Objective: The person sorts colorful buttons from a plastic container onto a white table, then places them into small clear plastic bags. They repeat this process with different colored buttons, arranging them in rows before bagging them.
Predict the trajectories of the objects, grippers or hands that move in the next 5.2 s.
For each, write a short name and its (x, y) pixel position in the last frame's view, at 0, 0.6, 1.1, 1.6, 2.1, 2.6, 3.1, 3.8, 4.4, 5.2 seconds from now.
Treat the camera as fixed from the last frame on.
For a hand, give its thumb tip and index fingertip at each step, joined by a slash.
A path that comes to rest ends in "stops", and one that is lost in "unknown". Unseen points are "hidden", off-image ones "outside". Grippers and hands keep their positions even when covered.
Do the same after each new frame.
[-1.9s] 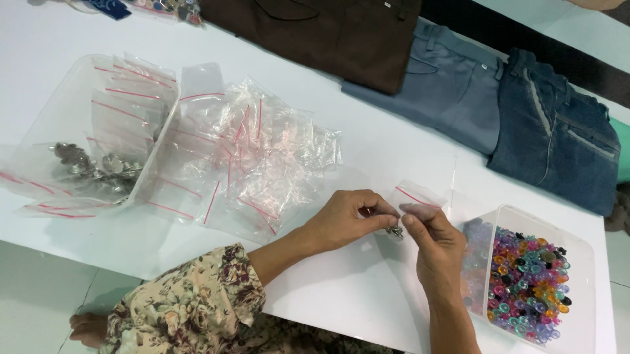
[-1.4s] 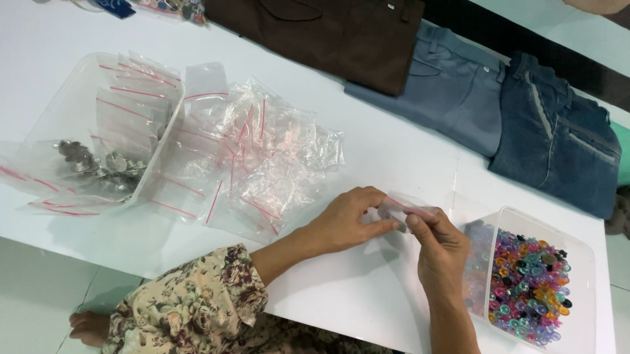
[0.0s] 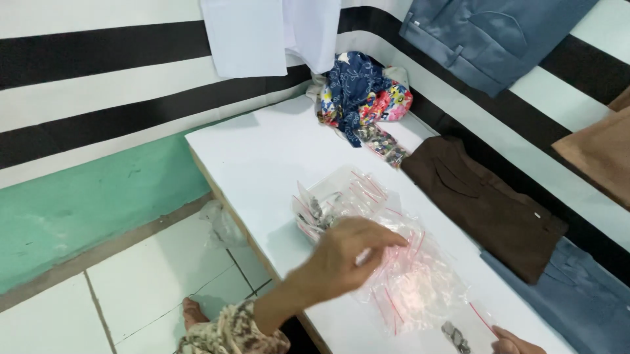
small zip bag of metal buttons: (465, 330) (331, 184) (329, 197) hidden hidden hidden hidden hidden hidden hidden
left hand: (385, 246)/(403, 245) (314, 152)/(324, 151) (352, 172)/(353, 181) (350, 199)/(342, 201) outside outside outside outside outside outside
right hand: (502, 339)/(489, 334) (350, 177)/(347, 172) (355, 216)/(344, 209) outside outside outside outside outside outside outside

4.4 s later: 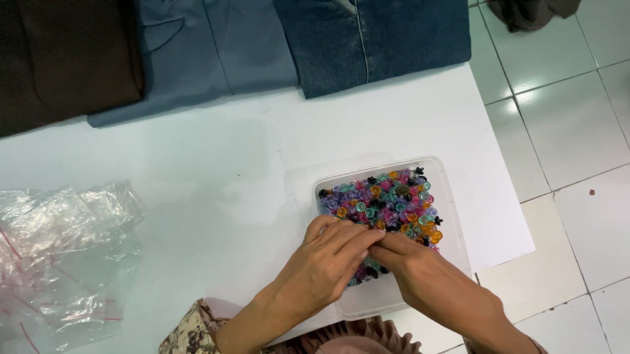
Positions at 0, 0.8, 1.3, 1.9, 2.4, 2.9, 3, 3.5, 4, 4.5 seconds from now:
bronze metal button: hidden hidden hidden (378, 248) (364, 243) (291, 260) (272, 266) (220, 272) stops
bronze metal button: hidden hidden hidden hidden hidden (373, 239) (367, 241) (241, 270) (241, 267) (241, 264)
left hand: (366, 250)/(382, 234) (352, 252)/(369, 230) (348, 253)/(365, 233) (376, 257)/(373, 244) (363, 248)/(361, 245) (286, 265)/(288, 263) (266, 270)/(266, 269) (213, 279)/(219, 275) (275, 263)/(279, 252) (377, 230)/(385, 217)
right hand: (403, 267)/(356, 251) (381, 261)/(385, 268) (405, 263)/(403, 276) (384, 248)/(384, 248) (385, 246)/(378, 235) (376, 246)/(377, 244) (366, 256)/(370, 250) (238, 282)/(241, 276) (334, 292)/(325, 278) (403, 211)/(391, 202)

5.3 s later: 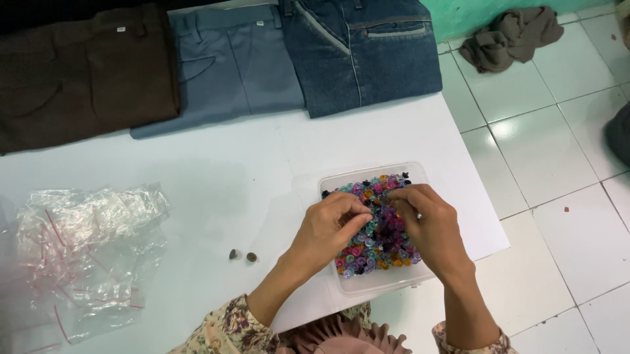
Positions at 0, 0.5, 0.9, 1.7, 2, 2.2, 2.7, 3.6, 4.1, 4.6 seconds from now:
bronze metal button: (370, 214) (359, 217) (278, 240) (224, 237) (230, 233) stops
bronze metal button: hidden hidden (342, 218) (255, 236) stops
bronze metal button: hidden hidden hidden hidden hidden hidden hidden (358, 210) (342, 196) (343, 199)
left hand: (367, 216)/(368, 213) (356, 220)/(355, 218) (272, 242)/(272, 242) (226, 241)/(224, 229) (275, 239)/(276, 224) (341, 242)/(345, 227) (359, 217)/(364, 211) (356, 215)/(361, 212) (341, 202)/(345, 201) (342, 203)/(347, 201)
right hand: (400, 200)/(391, 195) (387, 203)/(384, 204) (340, 233)/(340, 220) (246, 255)/(243, 238) (333, 255)/(327, 239) (384, 230)/(381, 220) (386, 228)/(383, 226) (369, 219)/(365, 211) (361, 252)/(354, 239) (402, 256)/(387, 249)

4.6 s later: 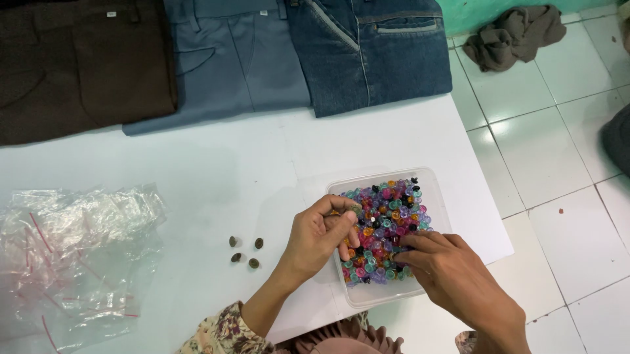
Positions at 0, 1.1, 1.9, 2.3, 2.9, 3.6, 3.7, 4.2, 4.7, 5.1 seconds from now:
right hand: (412, 268)/(395, 260) (409, 275)/(379, 252) (397, 262)/(362, 251) (413, 251)/(380, 233) (382, 219)/(368, 204) (370, 232)/(367, 226) (368, 234)/(368, 230) (367, 259)/(360, 259) (377, 260)/(371, 248) (393, 194)/(389, 187)

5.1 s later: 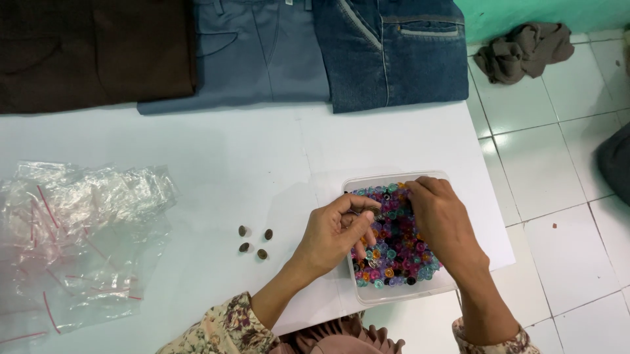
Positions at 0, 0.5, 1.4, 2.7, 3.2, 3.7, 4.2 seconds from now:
bronze metal button: (374, 210) (376, 209) (378, 210) (367, 227) (246, 266) (250, 259) (253, 260)
bronze metal button: hidden hidden hidden (389, 250) (272, 276) (263, 259) (263, 259)
left hand: (372, 218)/(379, 206) (371, 215)/(381, 208) (372, 219)/(380, 208) (359, 242)/(370, 230) (234, 286)/(231, 270) (249, 272)/(249, 257) (385, 247)/(393, 230)
right hand: (410, 194)/(406, 187) (397, 241)/(385, 227) (410, 211)/(390, 202) (395, 259)/(385, 255) (271, 287)/(265, 281) (277, 303)/(270, 291) (423, 236)/(413, 214)

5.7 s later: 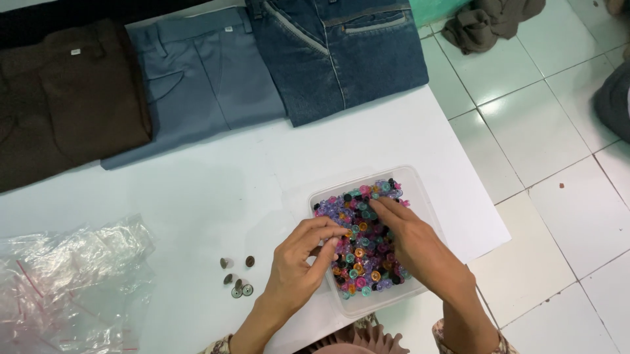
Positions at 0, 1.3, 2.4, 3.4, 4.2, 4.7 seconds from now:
bronze metal button: hidden (347, 233) (338, 239) (335, 243) (227, 327) (224, 310)
bronze metal button: hidden hidden hidden (373, 244) (246, 335) (234, 314)
left hand: (331, 241)/(346, 233) (330, 243)/(344, 233) (335, 242)/(337, 239) (332, 247)/(335, 246) (222, 334)/(222, 327) (221, 310)/(220, 301)
right hand: (406, 240)/(371, 200) (373, 227)/(369, 224) (351, 244)/(353, 231) (379, 246)/(378, 239) (255, 337)/(250, 327) (256, 333)/(246, 322)

